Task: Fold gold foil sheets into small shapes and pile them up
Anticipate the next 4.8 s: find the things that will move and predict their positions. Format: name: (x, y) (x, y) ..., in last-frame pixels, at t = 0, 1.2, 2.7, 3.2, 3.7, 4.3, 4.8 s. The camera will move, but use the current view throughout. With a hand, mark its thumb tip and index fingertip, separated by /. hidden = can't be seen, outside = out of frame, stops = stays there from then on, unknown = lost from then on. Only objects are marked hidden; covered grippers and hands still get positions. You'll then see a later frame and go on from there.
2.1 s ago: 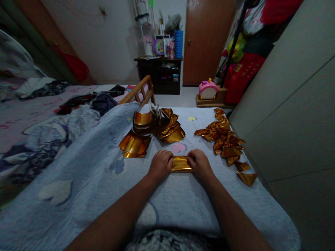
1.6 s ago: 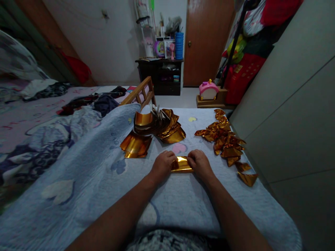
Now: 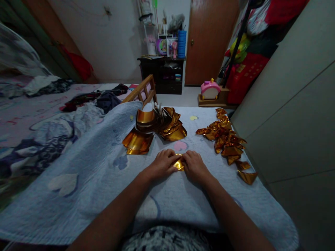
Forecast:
left hand: (177, 168)/(183, 157) (175, 169)/(182, 158) (177, 164)/(177, 165) (176, 162)/(175, 163) (175, 163)/(174, 163) (173, 162)/(174, 161) (175, 162)/(178, 158)
right hand: (183, 162)/(181, 161) (193, 169)/(193, 154) (189, 163)/(190, 166) (189, 162)/(190, 165) (189, 162)/(190, 164) (191, 163)/(190, 163) (190, 163)/(187, 165)

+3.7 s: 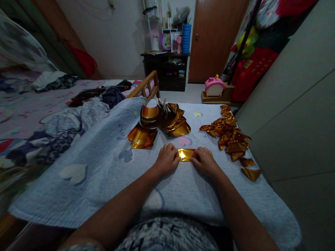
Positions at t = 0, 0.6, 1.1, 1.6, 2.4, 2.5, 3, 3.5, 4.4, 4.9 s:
left hand: (179, 158)/(178, 158) (176, 157)/(178, 156) (179, 157)/(181, 154) (177, 155)/(180, 157) (178, 158)/(180, 158) (179, 158)/(182, 159) (181, 168)/(183, 165) (179, 169)/(182, 165) (182, 163)/(182, 162) (182, 158)/(182, 159)
right hand: (193, 158)/(194, 160) (194, 158)/(194, 158) (193, 158)/(190, 160) (185, 158)/(187, 157) (187, 158)/(187, 157) (187, 158)/(188, 157) (184, 157)/(187, 154) (192, 158)/(192, 146) (195, 157)/(193, 155) (186, 157)/(187, 158)

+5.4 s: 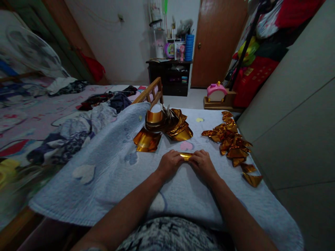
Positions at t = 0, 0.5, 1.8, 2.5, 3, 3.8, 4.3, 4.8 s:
left hand: (185, 160)/(184, 160) (179, 155)/(180, 156) (178, 153)/(176, 149) (190, 170)/(190, 153) (181, 155)/(181, 149) (179, 153)/(176, 151) (184, 157)/(184, 157) (180, 155)/(180, 152)
right hand: (188, 160)/(188, 160) (195, 160)/(193, 161) (190, 162)/(190, 162) (190, 162)/(188, 155) (194, 156)/(197, 152) (195, 154)/(199, 143) (194, 156)/(193, 156) (192, 160)/(189, 152)

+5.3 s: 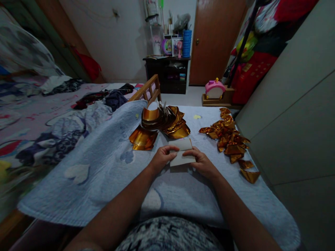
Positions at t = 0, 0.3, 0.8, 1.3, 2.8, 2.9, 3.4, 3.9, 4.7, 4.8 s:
left hand: (179, 155)/(179, 150) (180, 156)/(180, 152) (176, 156)/(182, 152) (182, 158)/(182, 152) (181, 155)/(176, 139) (181, 155)/(178, 143) stops
right hand: (188, 166)/(183, 157) (187, 158)/(186, 158) (190, 152)/(193, 152) (189, 153)/(193, 141) (189, 154)/(188, 151) (189, 154)/(188, 152) (189, 154)/(189, 154) stops

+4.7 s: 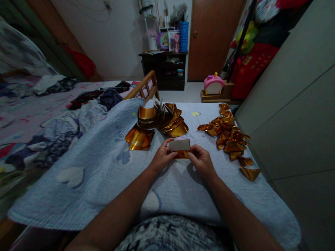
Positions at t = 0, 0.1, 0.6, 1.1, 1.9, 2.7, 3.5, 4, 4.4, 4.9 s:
left hand: (179, 153)/(175, 141) (179, 153)/(175, 141) (180, 153)/(175, 140) (180, 153)/(174, 140) (176, 151)/(173, 138) (180, 156)/(185, 154) (186, 168)/(187, 156) (186, 175)/(185, 156) (185, 176)/(184, 156) (179, 177)/(182, 158)

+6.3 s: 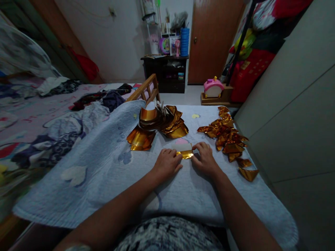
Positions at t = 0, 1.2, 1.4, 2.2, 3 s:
left hand: (181, 166)/(181, 159) (179, 152)/(180, 153) (178, 151)/(178, 153) (180, 161)/(179, 161) (180, 158)/(178, 159)
right hand: (194, 156)/(192, 151) (190, 156)/(188, 158) (185, 159)/(184, 160) (182, 160)/(181, 161) (184, 158)/(185, 160)

